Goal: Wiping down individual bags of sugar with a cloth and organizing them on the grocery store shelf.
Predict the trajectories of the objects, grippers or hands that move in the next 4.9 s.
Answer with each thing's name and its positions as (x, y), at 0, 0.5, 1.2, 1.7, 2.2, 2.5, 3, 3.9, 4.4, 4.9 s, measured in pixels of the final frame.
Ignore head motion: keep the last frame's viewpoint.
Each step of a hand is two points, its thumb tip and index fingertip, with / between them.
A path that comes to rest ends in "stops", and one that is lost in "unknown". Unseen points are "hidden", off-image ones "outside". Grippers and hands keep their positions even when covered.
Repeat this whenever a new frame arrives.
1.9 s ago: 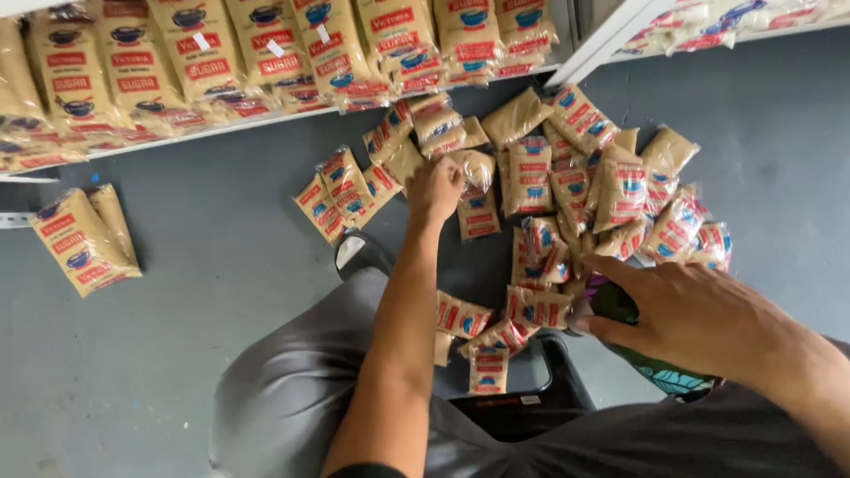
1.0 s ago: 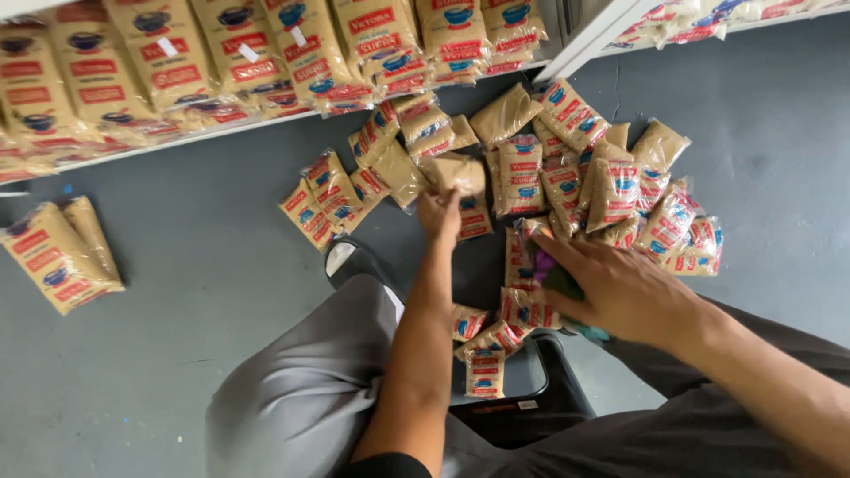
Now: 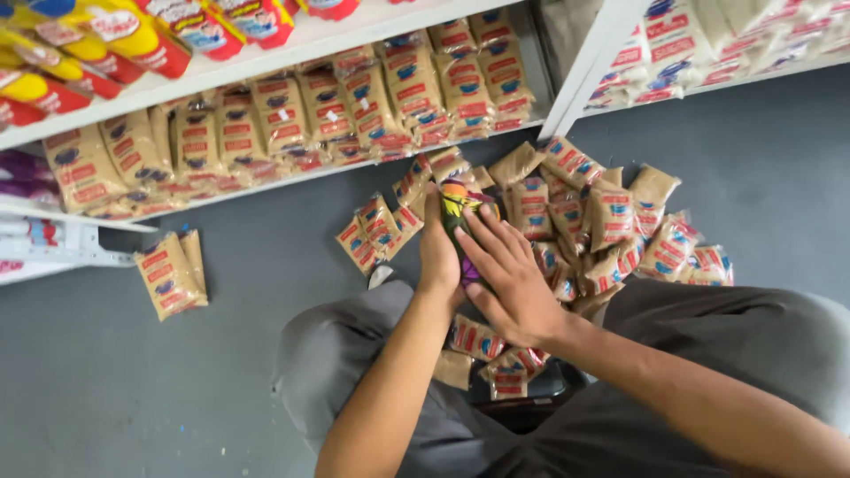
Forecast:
multicolored cloth: (464, 228) (495, 212) (471, 220) (489, 192) (473, 216) (463, 218) (483, 204) (482, 227) (528, 256) (508, 244)
bag of brown sugar: (449, 219) (467, 226) (455, 243) (473, 219) (462, 230) (450, 219) (465, 227) (473, 244) (468, 248) (448, 185)
left hand: (430, 190)/(474, 184) (430, 217)/(463, 197) (425, 220)/(449, 172) (466, 232)/(472, 178) (452, 224)/(467, 182) (438, 222)/(450, 173) (445, 228)/(472, 191) (459, 227)/(496, 218) (392, 199)/(464, 209) (424, 178)/(441, 181)
right hand: (475, 269)/(468, 211) (487, 195)/(477, 182) (470, 224)/(459, 169) (491, 178)/(510, 124) (474, 214)/(462, 164) (468, 217)/(467, 163) (479, 183)/(479, 142) (474, 207)/(469, 173) (502, 217)/(499, 208) (506, 207)/(505, 209)

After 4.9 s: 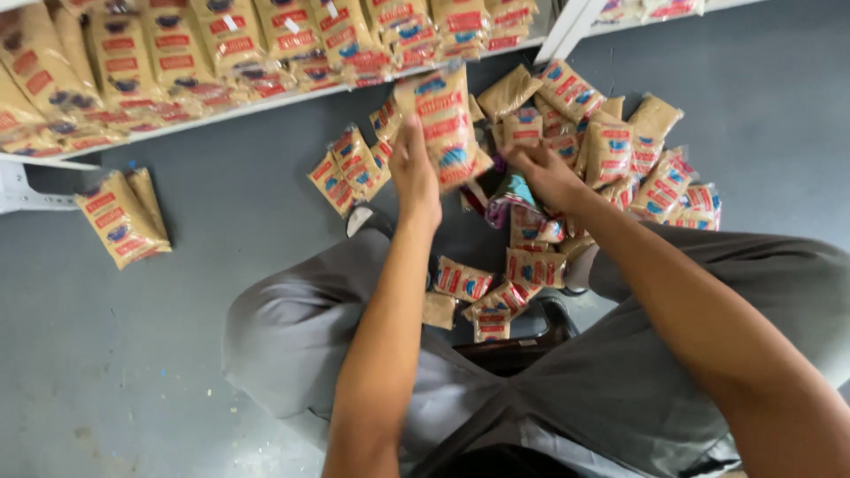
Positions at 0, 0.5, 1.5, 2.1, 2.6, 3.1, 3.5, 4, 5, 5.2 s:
multicolored cloth: (510, 197) (482, 199) (482, 199) (482, 199) (482, 199) (474, 228) (449, 196) (484, 133) (521, 145) (517, 25)
bag of brown sugar: (444, 126) (458, 32) (468, 13) (467, 24) hidden hidden hidden hidden outside outside
bag of brown sugar: (356, 159) (356, 159) (356, 159) (356, 159) (356, 159) (356, 159) (362, 146) (406, 102) (473, 144) (457, 126)
left hand: (415, 118)/(435, 121) (444, 30)/(438, 28) (458, 18)/(472, 25) (478, 21)/(495, 31) (454, 115)/(460, 133) (415, 167)/(387, 152) (400, 170)/(357, 151) (386, 126)/(409, 113) (496, 149)/(468, 114) (430, 129)/(457, 108)
right hand: (509, 153)/(506, 154) (472, 61)/(481, 47) unknown

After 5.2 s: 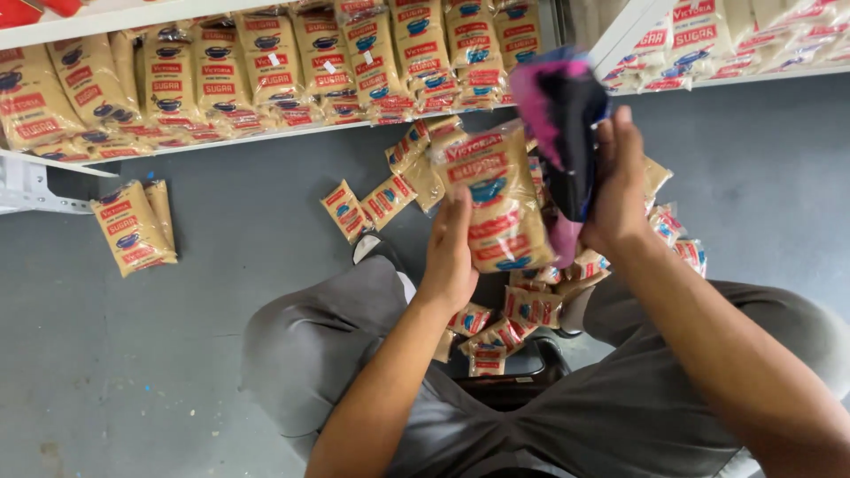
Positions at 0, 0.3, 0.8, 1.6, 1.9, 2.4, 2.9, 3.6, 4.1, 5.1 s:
multicolored cloth: (562, 139) (454, 195) (511, 174) (456, 272) (507, 195) (454, 240) (470, 255) (439, 250) (494, 219) (465, 243)
bag of brown sugar: (494, 199) (467, 230) (500, 247) (424, 205) (469, 237) (418, 204) (449, 211) (434, 196) (473, 243) (434, 199)
left hand: (459, 192)/(480, 174) (433, 197)/(461, 182) (458, 207)/(507, 194) (395, 192)/(441, 182) (438, 200)/(485, 184) (379, 184)/(433, 169) (430, 188)/(435, 181) (392, 196)/(453, 161) (445, 195)/(491, 170) (391, 176)/(428, 148)
right hand: (596, 126)/(560, 120) (487, 214)/(487, 179) (520, 150)/(536, 136) (478, 283)/(460, 261) (543, 176)/(533, 155) (495, 255)/(477, 230) (485, 247)/(483, 188) (456, 302)/(434, 254) (503, 235)/(488, 180) (494, 281)/(461, 257)

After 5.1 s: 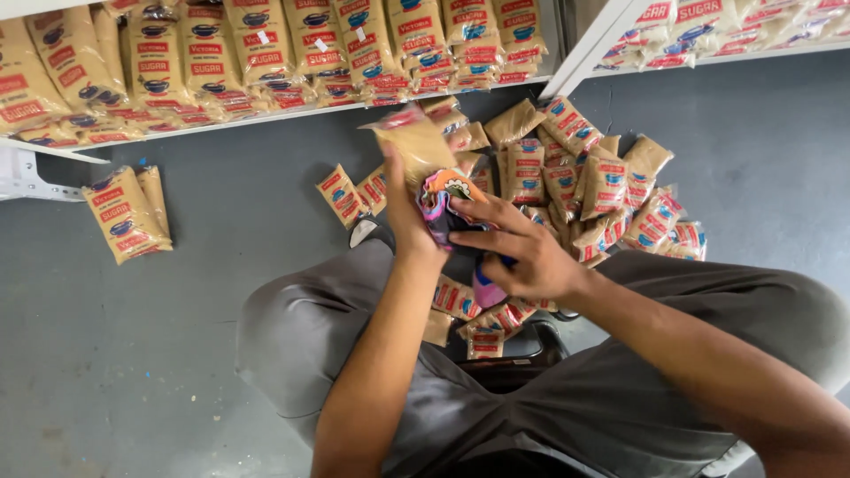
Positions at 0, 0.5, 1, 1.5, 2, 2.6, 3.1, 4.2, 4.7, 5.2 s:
multicolored cloth: (458, 219) (493, 200) (508, 234) (510, 235) (513, 225) (513, 225) hidden (486, 206) (479, 190) (483, 191)
bag of brown sugar: (421, 166) (472, 208) (441, 204) (478, 185) (534, 50) (511, 41) (517, 63) hidden hidden hidden
bag of brown sugar: (373, 190) (373, 190) (373, 190) (373, 190) (373, 190) (373, 190) (373, 190) (373, 190) (373, 190) (392, 174)
left hand: (380, 153)/(418, 123) (449, 166)/(475, 153) (435, 169)/(429, 167) (471, 146)/(461, 143) (525, 62)/(517, 84) (507, 72)/(508, 72) (500, 55)/(504, 58) (486, 203)/(467, 183) (452, 176)/(458, 181) (405, 197)/(379, 165)
right hand: (489, 258)/(455, 234) (510, 198)/(488, 148) (504, 233)/(488, 211) (502, 186)/(492, 180) (548, 68)/(543, 56) (528, 45)/(534, 33) unknown

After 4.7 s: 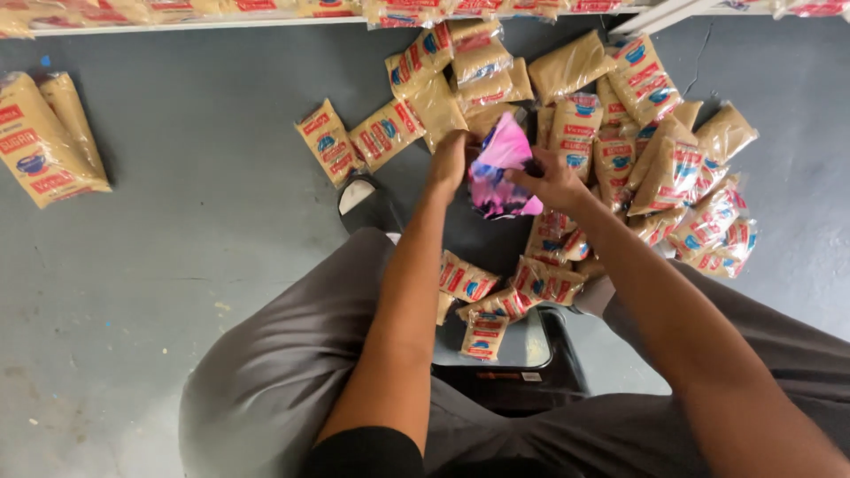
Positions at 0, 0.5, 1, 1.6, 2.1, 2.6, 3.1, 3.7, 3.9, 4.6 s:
multicolored cloth: (502, 170) (507, 175) (603, 155) (654, 230) (752, 230) (636, 239) (459, 363) (546, 264) (505, 289) (694, 174)
bag of brown sugar: (386, 133) (387, 116) (434, 106) outside (685, 394) (586, 356) (544, 318) (557, 287) (528, 266) (559, 324)
left hand: (464, 125)/(470, 132) (401, 145)/(370, 97) (399, 69)/(432, 61) (629, 311)/(621, 204) (591, 232)/(545, 140) (517, 183)/(591, 157) (427, 161)/(536, 119) (494, 184)/(538, 149) (437, 150)/(518, 120) (465, 163)/(468, 118)
right hand: (510, 175)/(516, 165) (510, 183)/(518, 149) (601, 135)/(602, 83) (680, 194)/(549, 163) (722, 255)/(602, 162) (607, 262)/(627, 148) (498, 353)/(505, 312) (537, 321)/(558, 222) (484, 329)/(527, 258) (697, 196)/(679, 156)

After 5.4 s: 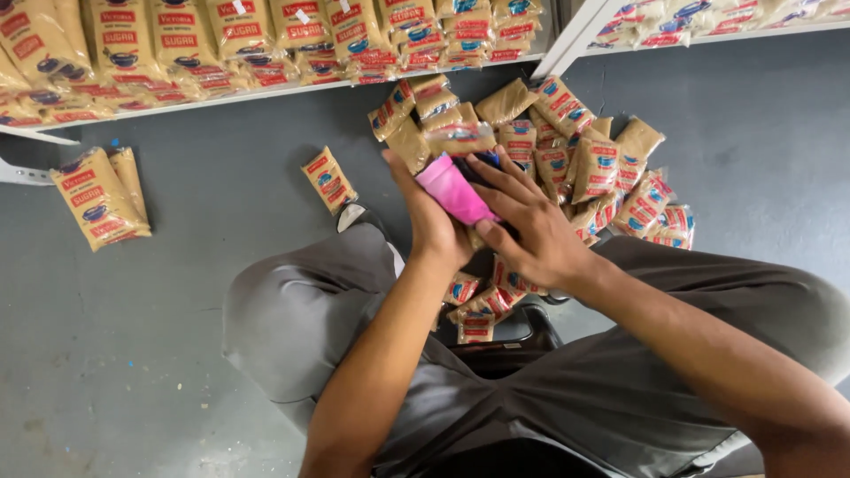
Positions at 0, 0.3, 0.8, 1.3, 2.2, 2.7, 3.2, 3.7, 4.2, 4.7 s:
multicolored cloth: (460, 190) (461, 223) (460, 176) (467, 246) (496, 215) (496, 215) (496, 215) (496, 215) (496, 215) (469, 230)
bag of brown sugar: (460, 159) (468, 166) (472, 172) (400, 147) (534, 36) (508, 6) hidden hidden hidden hidden
bag of brown sugar: (515, 149) (515, 149) (515, 149) (515, 149) (515, 149) (515, 149) (515, 149) (515, 149) (513, 136) (442, 183)
left hand: (389, 161)/(461, 136) (373, 165)/(446, 136) (405, 157)/(480, 138) (318, 145)/(376, 110) (519, 42)/(502, 27) (506, 40)/(502, 19) (508, 80)/(504, 58) (435, 247)/(434, 242) (493, 185)/(486, 176) (451, 180)/(454, 182)
right hand: (481, 227)/(464, 185) (483, 253)/(468, 214) (485, 209)/(476, 170) (499, 262)/(483, 231) (549, 44)/(546, 41) (520, 2)/outside unknown

